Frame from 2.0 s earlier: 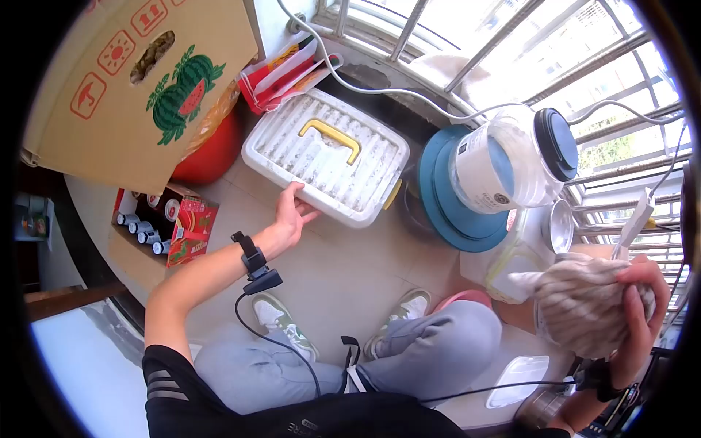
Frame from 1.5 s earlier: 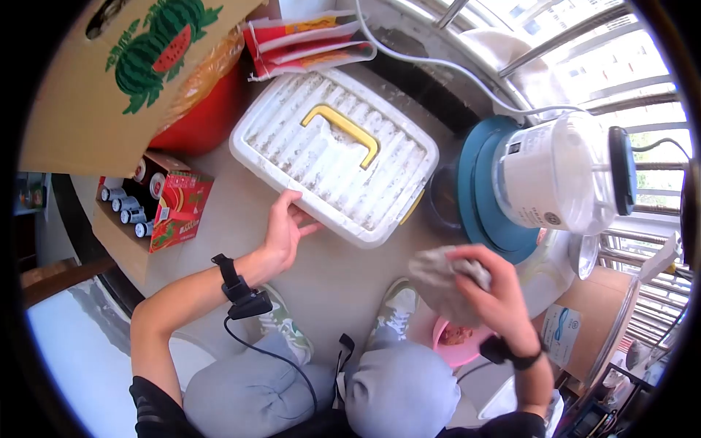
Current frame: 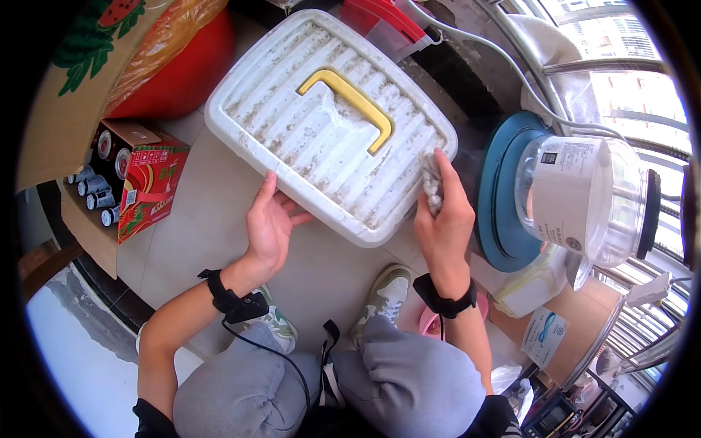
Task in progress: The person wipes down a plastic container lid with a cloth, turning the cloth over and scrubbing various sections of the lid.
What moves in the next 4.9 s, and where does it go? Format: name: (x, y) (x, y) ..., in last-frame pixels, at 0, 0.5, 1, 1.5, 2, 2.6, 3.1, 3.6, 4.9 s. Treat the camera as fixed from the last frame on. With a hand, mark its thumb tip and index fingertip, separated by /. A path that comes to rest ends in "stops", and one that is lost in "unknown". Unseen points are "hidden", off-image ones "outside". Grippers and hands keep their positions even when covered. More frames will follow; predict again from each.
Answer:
grey striped cloth: (432, 183) (431, 183) (416, 211) (416, 221) (424, 197) (421, 200) (410, 217) (396, 225) (401, 219)
left hand: (268, 170)/(294, 164) (273, 179)/(307, 180) (327, 217)/(341, 213) stops
right hand: (426, 193)/(439, 150) (426, 193)/(438, 151) (403, 230)/(406, 190) (400, 256)/(390, 215) (427, 208)/(426, 171) (419, 205)/(417, 179) (416, 235)/(402, 199) (393, 258)/(374, 222) (402, 242)/(386, 201)

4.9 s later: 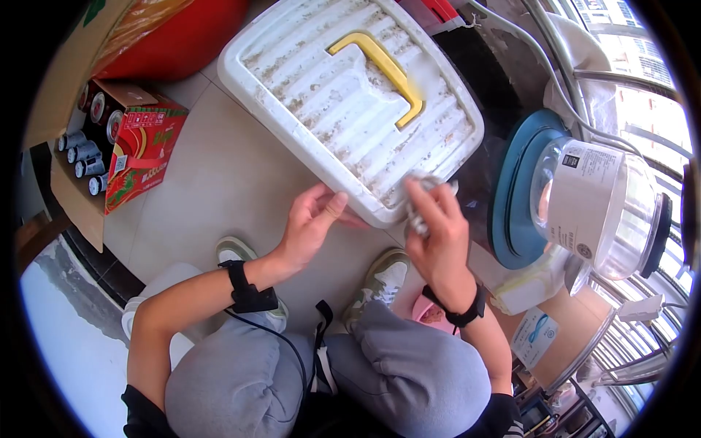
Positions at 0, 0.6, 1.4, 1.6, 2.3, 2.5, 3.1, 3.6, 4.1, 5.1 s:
grey striped cloth: (421, 204) (443, 179) (422, 194) (438, 176) (425, 202) (441, 175) (443, 175) (451, 165) (444, 182) (435, 191)
left hand: (344, 190)/(358, 187) (343, 192)/(355, 189) (347, 188)/(356, 187) (347, 190)/(359, 188) (347, 187)/(359, 187) (348, 187)/(358, 186) (347, 185)/(358, 187) (343, 201)/(353, 201) stops
right hand: (418, 228)/(408, 182) (438, 201)/(436, 154) (423, 226)/(415, 180) (431, 205)/(432, 155) (429, 220)/(421, 171) (438, 194)/(441, 146) (440, 191)/(443, 142) (449, 180)/(456, 132) (448, 212)/(440, 159) (439, 209)/(440, 157)

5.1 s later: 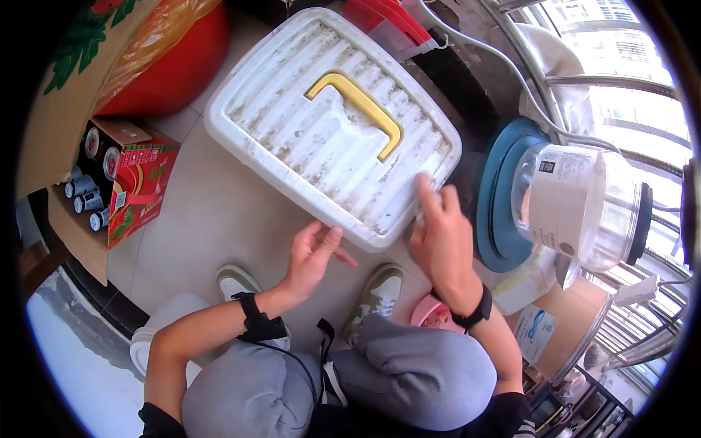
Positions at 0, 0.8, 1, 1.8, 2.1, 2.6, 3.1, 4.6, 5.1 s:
grey striped cloth: (419, 210) (437, 188) (437, 205) (421, 277) (405, 275) (395, 310) (386, 310) (449, 258) (436, 244)
left hand: (337, 226)/(348, 222) (337, 226)/(347, 222) (339, 227)/(349, 227) (397, 296)/(396, 270) (380, 268)/(377, 269) (373, 315)/(386, 295) (328, 283)/(358, 261) (398, 283)/(403, 289) (403, 285)/(408, 271)
right hand: (424, 226)/(421, 179) (442, 190)/(437, 157) (438, 186)/(434, 165) (461, 273)/(424, 218) (447, 282)/(420, 235) (479, 299)/(409, 282) (429, 324)/(399, 302) (517, 273)/(467, 229) (413, 254)/(433, 224)

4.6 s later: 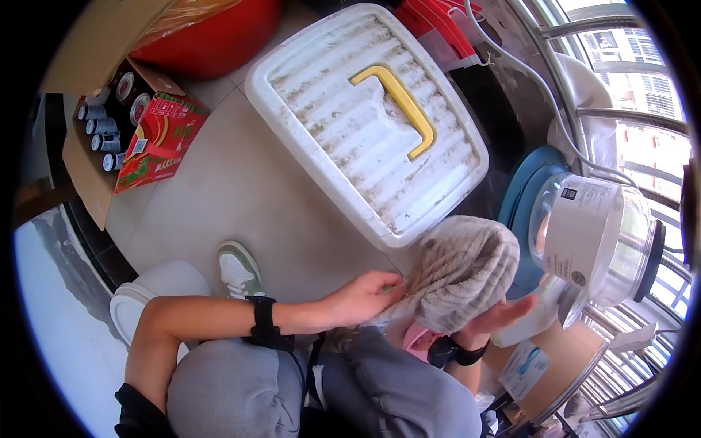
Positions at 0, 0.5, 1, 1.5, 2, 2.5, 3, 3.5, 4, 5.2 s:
grey striped cloth: (460, 272) (451, 253) (469, 171) (453, 184) (457, 177) (460, 179) (450, 189) (452, 194) (449, 195) (460, 177)
left hand: (405, 289)/(407, 297) (409, 291)/(416, 279) (358, 214)/(357, 197) (357, 215)/(361, 199) (359, 215)/(361, 198) (358, 217)/(360, 199) (361, 212)/(365, 200) (360, 212)/(364, 202) (361, 208)/(364, 198) (348, 204)/(350, 195)
right hand: (526, 297)/(482, 245) (427, 259)/(451, 232) (462, 186)/(460, 156) (447, 210)/(441, 175) (454, 204)/(439, 172) (452, 203)/(447, 169) (442, 212)/(437, 178) (437, 216)/(443, 182) (436, 213)/(443, 183) (450, 201)/(453, 177)

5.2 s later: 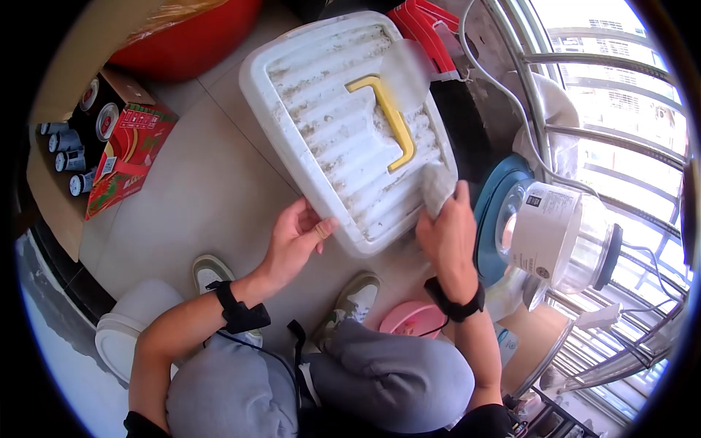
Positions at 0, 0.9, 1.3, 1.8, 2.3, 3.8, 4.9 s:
white plastic container with yellow-handled lid: (349, 131) (350, 134) (350, 135) (350, 136) (350, 134) (364, 140) (350, 134)
grey striped cloth: (437, 188) (401, 219) (383, 229) (415, 205) (399, 213) (400, 259) (433, 200)
left hand: (335, 218)/(334, 208) (334, 218)/(333, 206) (334, 216)/(332, 205) (336, 217)/(333, 207) (336, 217)/(333, 207) (350, 230)/(372, 217) (383, 262)/(390, 251)
right hand: (428, 211)/(429, 188) (405, 239)/(390, 211) (390, 254)/(377, 224) (410, 233)/(398, 200) (397, 240)/(387, 211) (470, 293)/(449, 253) (413, 205)/(437, 174)

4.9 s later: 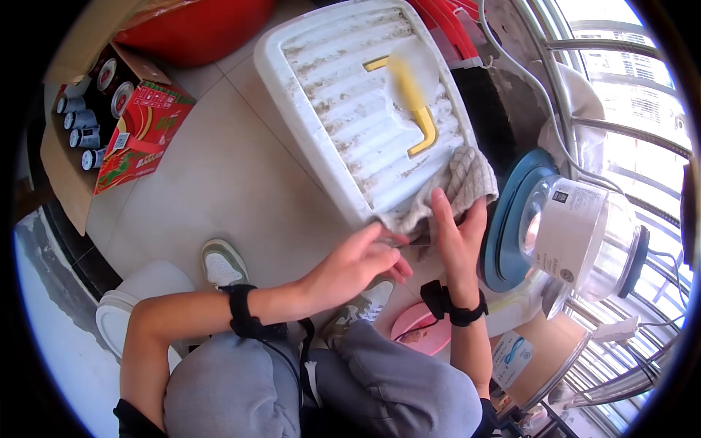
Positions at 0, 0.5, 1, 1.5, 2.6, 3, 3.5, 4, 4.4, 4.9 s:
grey striped cloth: (455, 188) (454, 179) (452, 177) (448, 177) (427, 192) (428, 184) (421, 178) (427, 175) (410, 180) (442, 174)
left hand: (397, 252)/(406, 242) (375, 259)/(394, 222) (373, 249)/(394, 219) (374, 250)/(393, 220) (373, 252)/(390, 224) (371, 251)/(388, 222) (374, 252)/(387, 225) (375, 250)/(390, 222) (372, 254)/(385, 228) (373, 254)/(392, 222)
right hand: (433, 193)/(459, 162) (432, 184)/(449, 155) (434, 192)/(444, 157) (430, 207)/(439, 164) (414, 233)/(411, 186) (402, 226)/(407, 177) (409, 220)/(403, 173) (418, 216)/(412, 175) (399, 227)/(393, 200) (426, 196)/(428, 165)

